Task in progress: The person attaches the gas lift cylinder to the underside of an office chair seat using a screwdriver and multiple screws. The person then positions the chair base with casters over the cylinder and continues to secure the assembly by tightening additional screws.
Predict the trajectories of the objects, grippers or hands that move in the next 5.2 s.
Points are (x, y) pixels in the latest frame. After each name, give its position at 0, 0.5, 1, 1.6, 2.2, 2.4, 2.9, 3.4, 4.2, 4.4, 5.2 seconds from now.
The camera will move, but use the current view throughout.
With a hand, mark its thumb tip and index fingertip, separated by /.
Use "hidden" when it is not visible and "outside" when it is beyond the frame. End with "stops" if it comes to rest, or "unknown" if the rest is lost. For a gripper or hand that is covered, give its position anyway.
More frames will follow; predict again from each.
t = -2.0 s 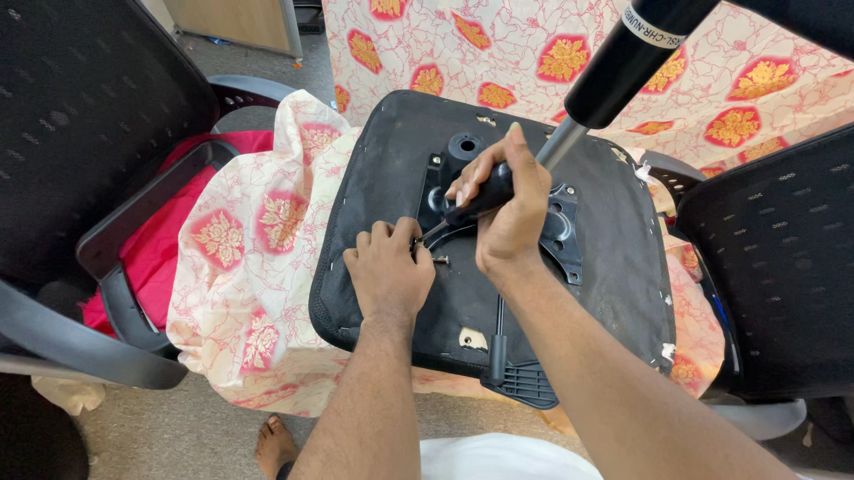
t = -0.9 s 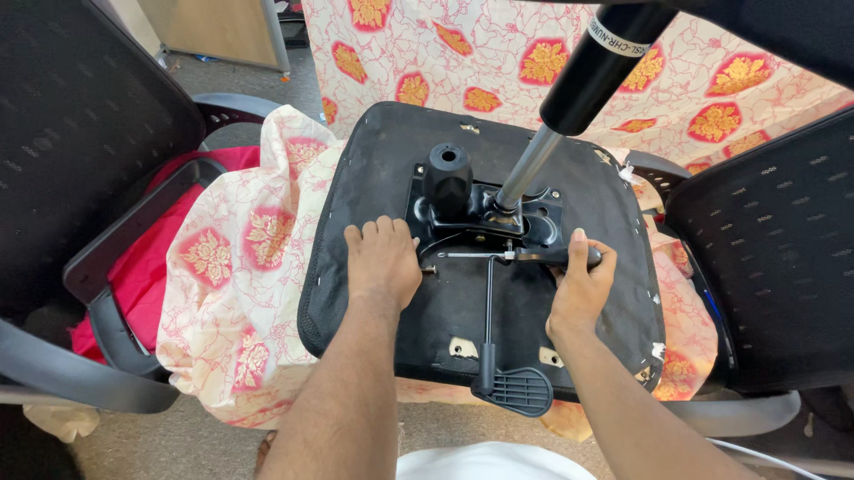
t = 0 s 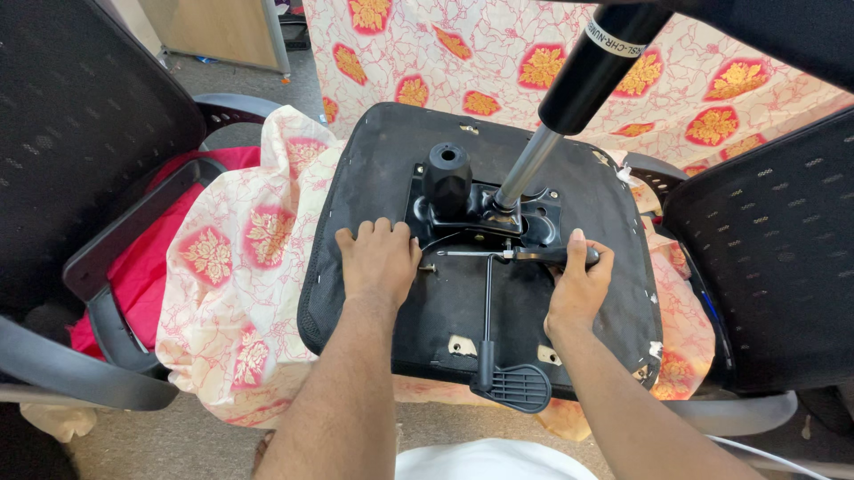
black-handled screwdriver: (528, 253) (525, 254) (526, 254) (545, 256) (580, 257) (582, 256) (597, 256) (597, 262) (588, 265) stops
left hand: (414, 239)/(400, 243) (411, 251)/(396, 241) (413, 246)/(398, 246) (415, 247)/(399, 247) (415, 254)/(403, 248) (416, 250)/(401, 248) (413, 251)/(420, 241) (416, 251)/(415, 246) (417, 248)/(406, 244) (420, 244)/(409, 240) (473, 290)/(449, 257)
right hand: (580, 237)/(577, 245) (580, 237)/(577, 245) (581, 237)/(577, 244) (609, 240)/(605, 249) (629, 248)/(647, 259) (633, 249)/(651, 259) (657, 250)/(664, 261) (654, 253)/(662, 265) (646, 253)/(656, 261) stops

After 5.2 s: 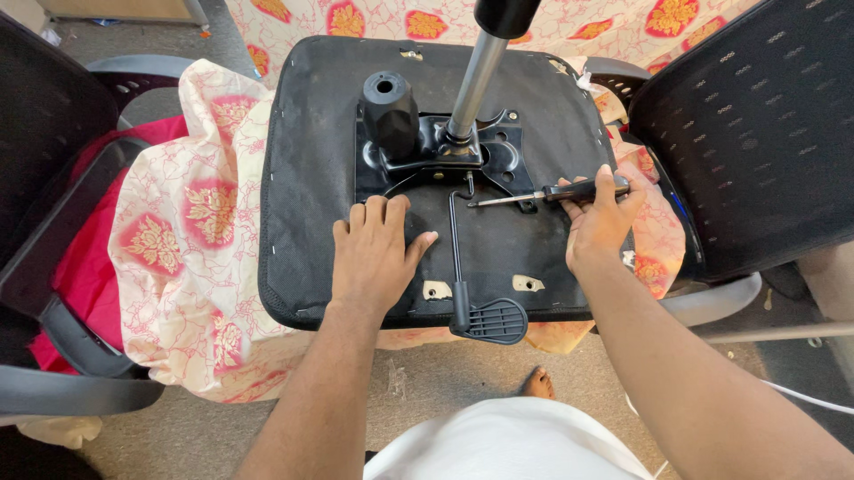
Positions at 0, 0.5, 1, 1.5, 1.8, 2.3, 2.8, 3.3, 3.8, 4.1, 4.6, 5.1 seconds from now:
black-handled screwdriver: (552, 193) (577, 216) (573, 223) (570, 221) (572, 221) (561, 204) (535, 222) (502, 225) stops
handful of metal screws: hidden hidden (338, 207) hidden hidden hidden hidden (315, 205) hidden hidden hidden hidden
left hand: (434, 235)/(403, 204) (421, 222)/(398, 224) (306, 165)/(322, 190) (413, 241)/(372, 258) (412, 250)/(378, 251) (397, 231)/(358, 243) (351, 187)/(343, 217) (280, 179)/(321, 162) (271, 159)/(279, 165) (301, 177)/(274, 200) (349, 242)/(322, 257) (238, 123)/(232, 136)
right hand: (607, 170)/(617, 176) (646, 174)/(629, 176) (606, 167)/(615, 167) (603, 162)/(615, 161) (611, 165)/(619, 164) (633, 145)/(604, 159) (528, 201)/(567, 162) (499, 98)/(535, 60) outside outside outside outside

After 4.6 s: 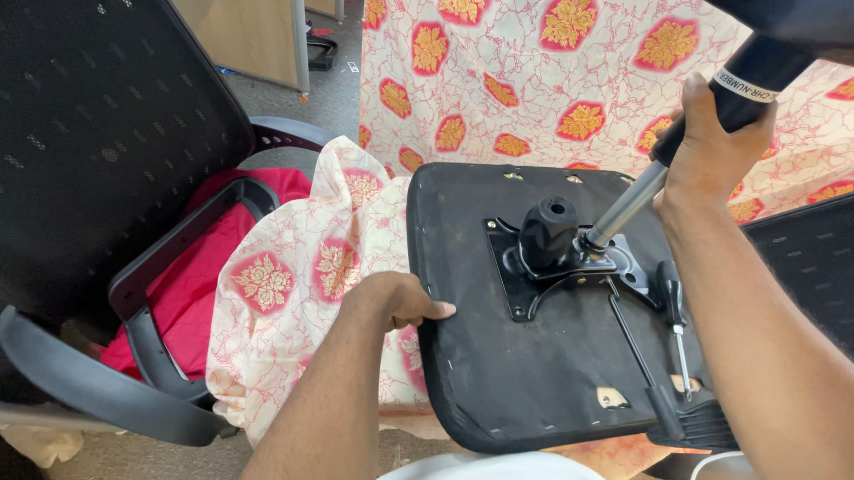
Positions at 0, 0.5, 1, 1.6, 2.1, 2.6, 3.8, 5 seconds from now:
black-handled screwdriver: (675, 317) (675, 317) (675, 317) (675, 317) (675, 317) (675, 317) (516, 199) (611, 226)
black chair seat with gas lift and base: (574, 287) (567, 280) (568, 283) (589, 266) (574, 273) (578, 270) (579, 300) (559, 285)
left hand: (449, 313)/(412, 320) (388, 191)/(369, 198) (395, 215)/(358, 217) (459, 279)/(417, 301) (469, 203)/(445, 199) (405, 232)/(368, 217) (478, 205)/(444, 173) (501, 273)/(518, 242)
right hand: (692, 83)/(725, 84) (720, 48)/(721, 60) (723, 46)/(717, 64) (744, 32)/(745, 40) (755, 50)/(750, 64) (743, 42)/(732, 62) (733, 77)/(723, 85) (607, 253)/(639, 242)

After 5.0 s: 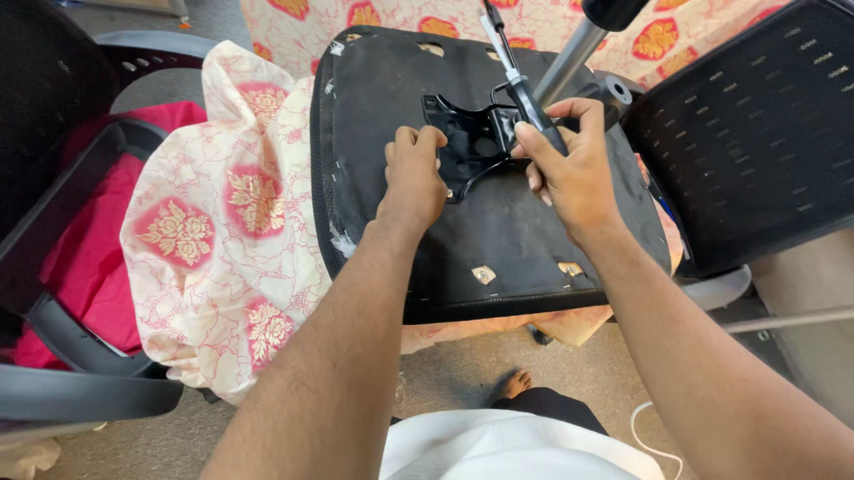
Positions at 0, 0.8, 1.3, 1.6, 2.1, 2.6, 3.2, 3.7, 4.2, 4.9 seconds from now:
black-handled screwdriver: (523, 96) (522, 156) (530, 136) (596, 110) (707, 31) (718, 54) (710, 168) (815, 169) (732, 154) (734, 115)
black chair seat with gas lift and base: (487, 173) (487, 173) (487, 173) (487, 173) (503, 176) (492, 172) (503, 180) stops
left hand: (429, 177)/(439, 140) (445, 206)/(441, 191) (451, 202)/(444, 193) (486, 189)/(481, 164) (450, 190)/(458, 168) (437, 202)/(441, 164) (444, 196)/(450, 189) (454, 204)/(451, 178) (450, 203)/(448, 197) (460, 201)/(451, 190)
right hand: (523, 127)/(553, 110) (569, 70)/(546, 103) (549, 50)/(520, 79) outside/(635, 4) outside outside (621, 55)/(605, 84) (571, 77)/(553, 91) (570, 63)/(550, 87) (540, 54)/(539, 60)

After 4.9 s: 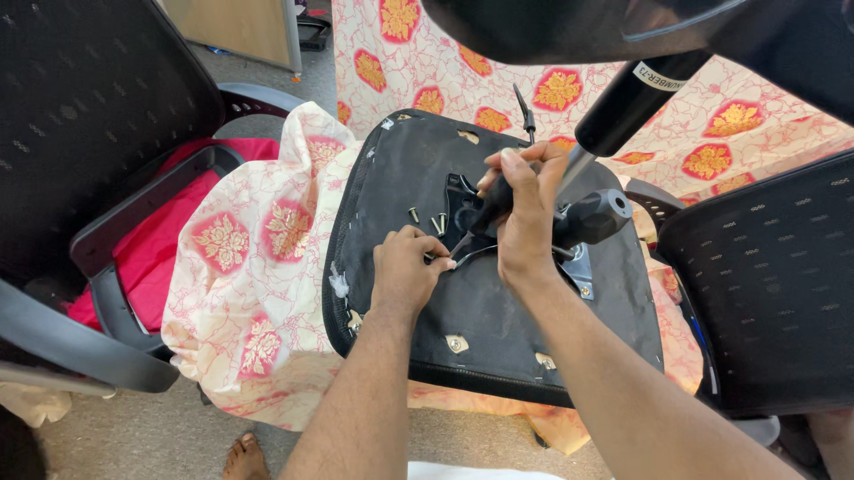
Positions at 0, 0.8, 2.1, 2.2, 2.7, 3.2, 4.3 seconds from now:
right hand: (515, 157)/(518, 161) (522, 143)/(518, 155) (535, 139)/(507, 165) (545, 139)/(512, 175) (538, 143)/(510, 164) (536, 156)/(511, 173) (523, 151)/(503, 171)

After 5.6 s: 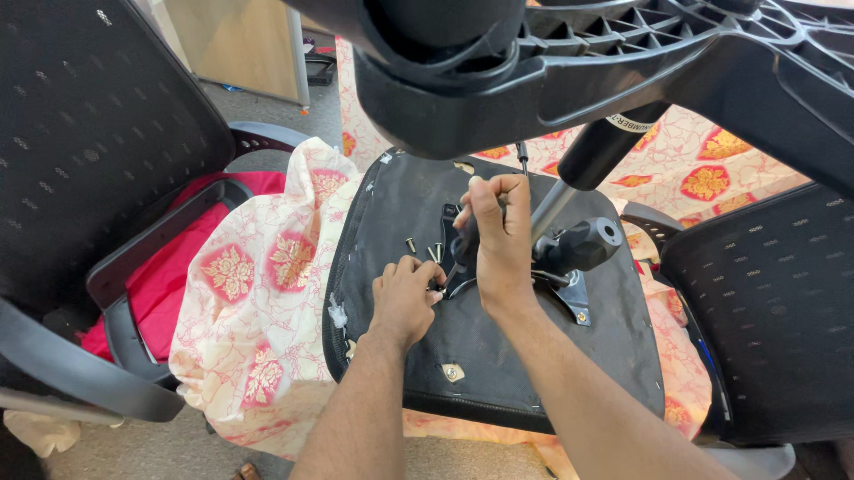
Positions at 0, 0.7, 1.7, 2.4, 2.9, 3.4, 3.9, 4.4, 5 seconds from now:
right hand: (484, 188)/(481, 202) (511, 189)/(484, 207) (498, 184)/(486, 203) (509, 178)/(483, 225) (496, 192)/(476, 218) (492, 187)/(482, 208) (462, 194)/(463, 197) (484, 179)/(470, 199) (502, 187)/(479, 220)

